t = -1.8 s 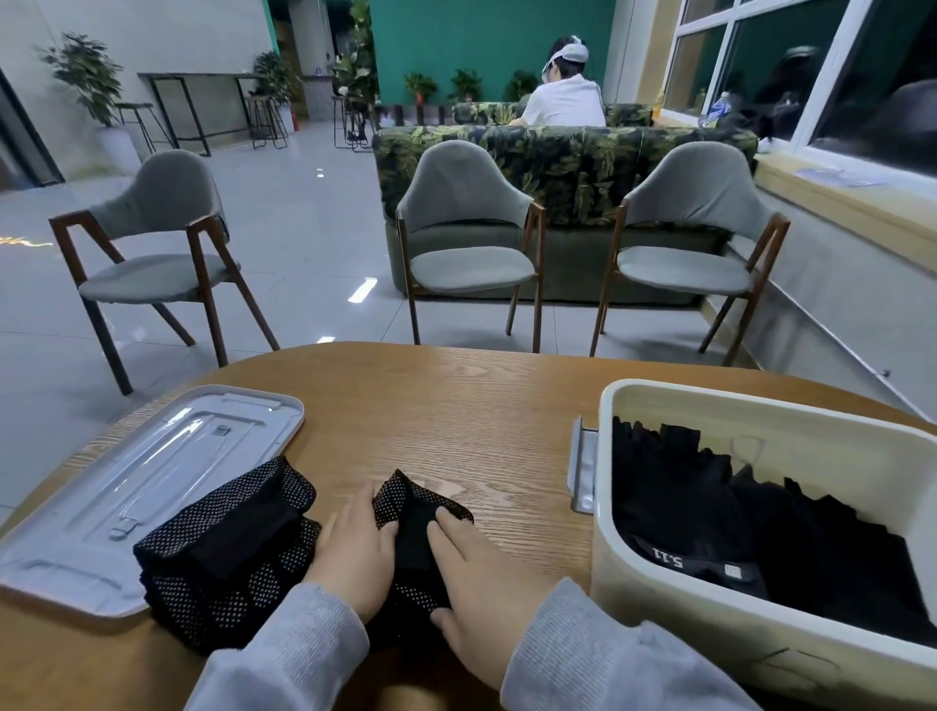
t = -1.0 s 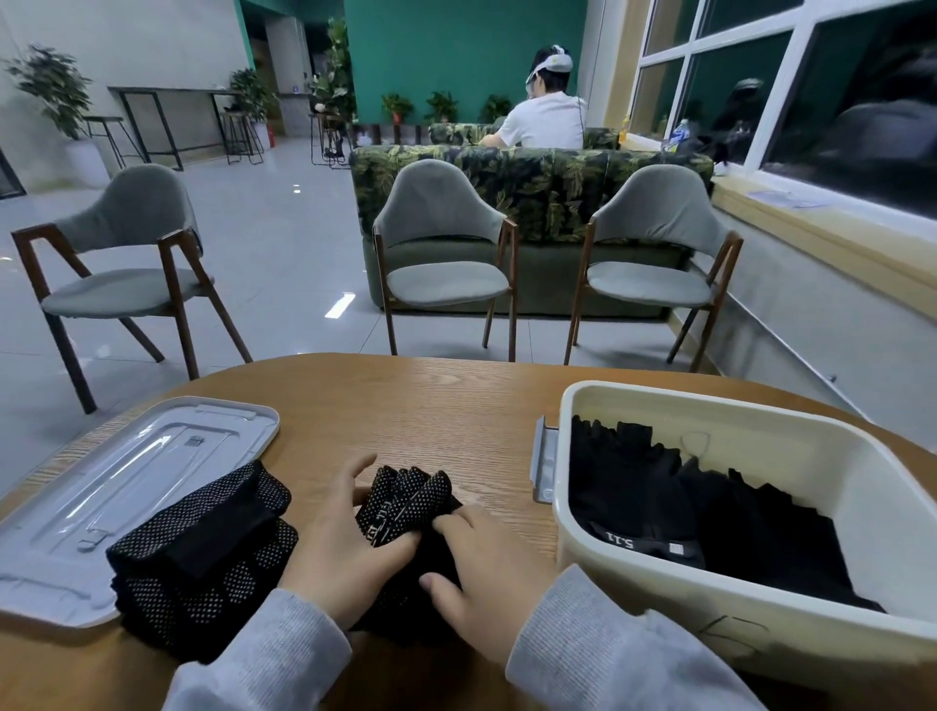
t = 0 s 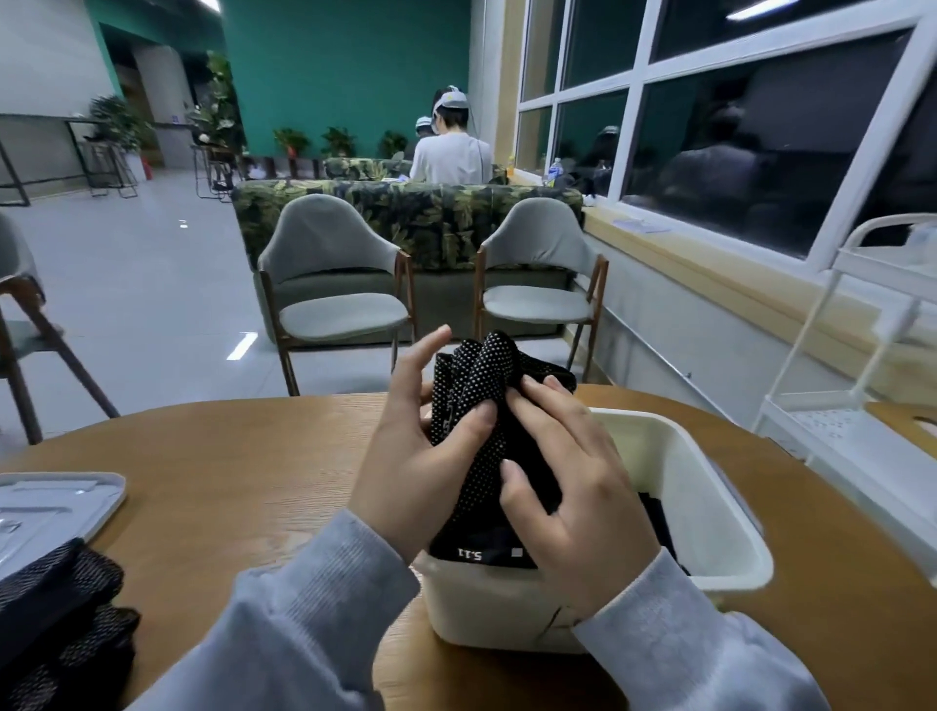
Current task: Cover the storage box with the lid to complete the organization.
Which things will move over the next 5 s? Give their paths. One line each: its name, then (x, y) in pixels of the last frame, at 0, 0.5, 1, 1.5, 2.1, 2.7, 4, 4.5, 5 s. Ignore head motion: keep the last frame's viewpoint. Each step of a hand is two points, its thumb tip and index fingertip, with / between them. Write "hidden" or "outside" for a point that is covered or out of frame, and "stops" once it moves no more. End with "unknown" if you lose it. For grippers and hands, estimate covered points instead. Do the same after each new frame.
stack of black dotted gloves: (490, 432) (501, 474) (468, 505) (481, 482) stops
stack of black dotted gloves: (59, 630) (59, 630) (59, 630) (59, 630) (59, 630) (18, 666) (53, 671) (82, 668) (128, 673)
left hand: (501, 405)/(465, 326) (492, 442)/(453, 381) (427, 454)/(413, 398) (366, 472)/(349, 419) (25, 530)/(51, 474) outside outside (56, 669)/(24, 561) (126, 654)/(86, 540)
right hand: (510, 450)/(506, 380) (503, 470)/(486, 439) (456, 526)/(441, 465) (433, 477)/(417, 435) (221, 545)/(209, 483) (65, 685)/(45, 592) outside/(100, 612) outside/(97, 611) outside/(137, 612)

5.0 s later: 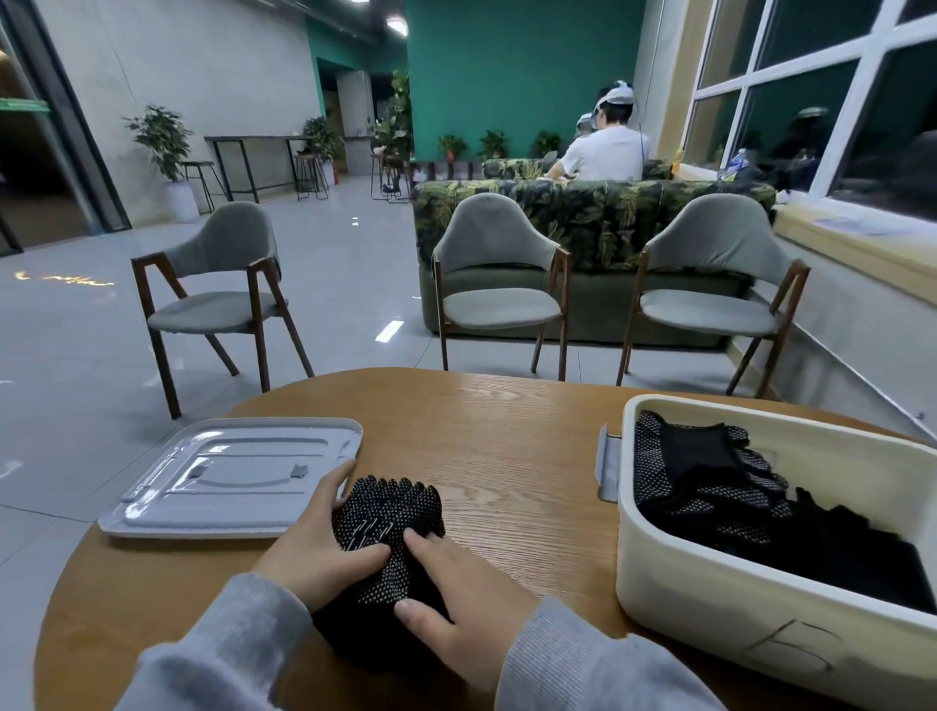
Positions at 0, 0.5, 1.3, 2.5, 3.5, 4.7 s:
stack of black dotted gloves: (706, 476) (706, 476) (706, 476) (706, 476) (668, 473) (561, 464)
stack of black dotted gloves: (384, 564) (487, 456) outside (860, 527) (784, 504) (655, 484)
white storage box marked B: (779, 542) (779, 542) (779, 542) (779, 542) (717, 531) (597, 506)
left hand: (392, 548)/(363, 455) (488, 469)/(449, 344) outside/(865, 320) (735, 424)/(739, 376) (716, 504)/(688, 420) (595, 498)/(567, 406)
right hand: (394, 599)/(400, 518) (503, 536)/(504, 422) outside (860, 470)/(835, 466) (725, 507)/(725, 444) (611, 488)/(618, 425)

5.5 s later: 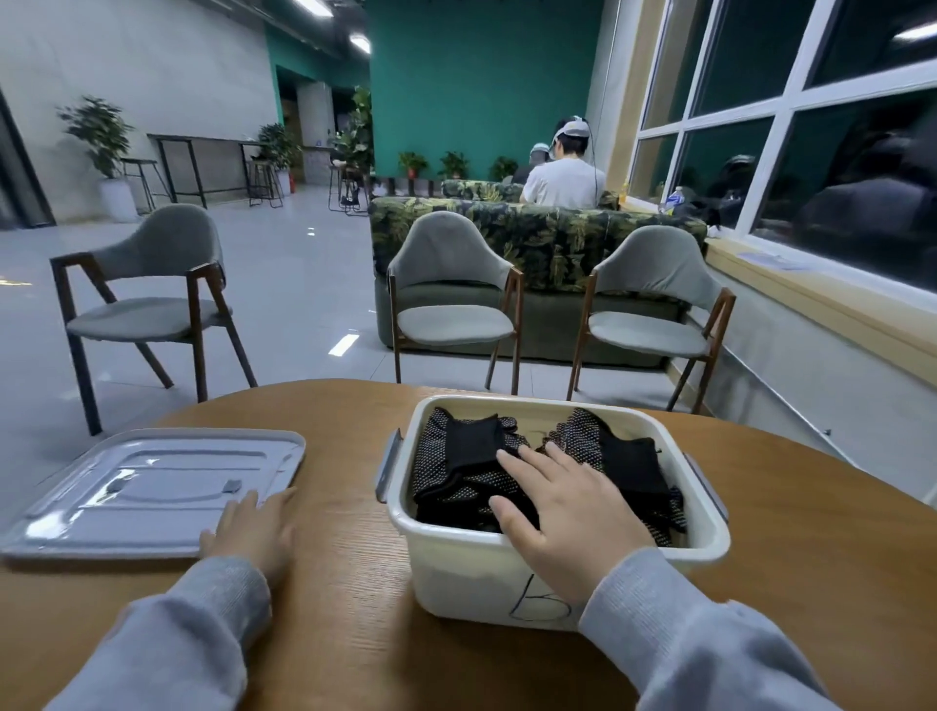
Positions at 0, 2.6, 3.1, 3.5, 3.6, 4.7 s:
pale gray plastic lid: (161, 491) (639, 302) (566, 315) (488, 342) (471, 344) (478, 316)
left hand: (288, 514)/(286, 481) (557, 382)/(530, 473) (472, 403)/(470, 404) (421, 404)/(427, 375) (423, 405)/(419, 357) (394, 391)/(363, 323)
right hand: (496, 493)/(491, 438) (525, 438)/(590, 331) (552, 458)/(539, 351) (518, 457)/(471, 374) (511, 450)/(454, 374) (573, 502)/(577, 442)

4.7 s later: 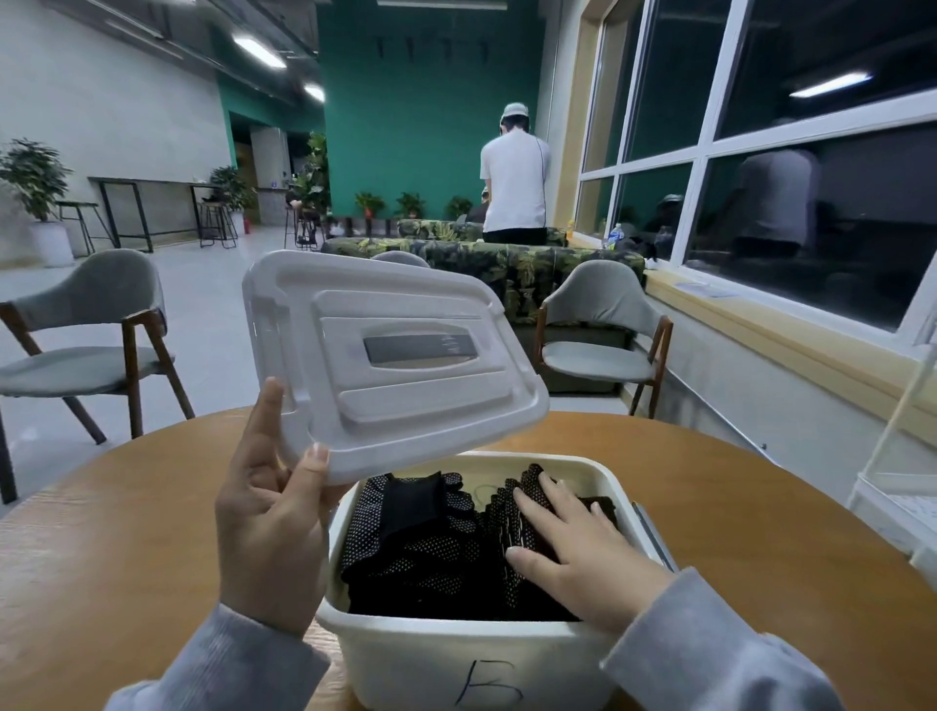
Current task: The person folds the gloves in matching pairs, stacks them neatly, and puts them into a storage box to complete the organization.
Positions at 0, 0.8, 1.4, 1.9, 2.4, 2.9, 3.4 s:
pale gray plastic lid: (398, 364) (469, 480) (476, 487) (477, 469) stops
left hand: (316, 443)/(280, 377) (342, 512)/(325, 455) (357, 499)/(342, 466) (366, 486)/(352, 456) (377, 453)/(382, 424) (377, 460)/(339, 421) (375, 458)/(345, 417)
right hand: (507, 541)/(512, 478) (589, 547)/(574, 489) (583, 545)/(568, 514) (580, 536)/(559, 512) (562, 459)/(559, 437) (571, 464)/(581, 468) (578, 460)/(572, 454)

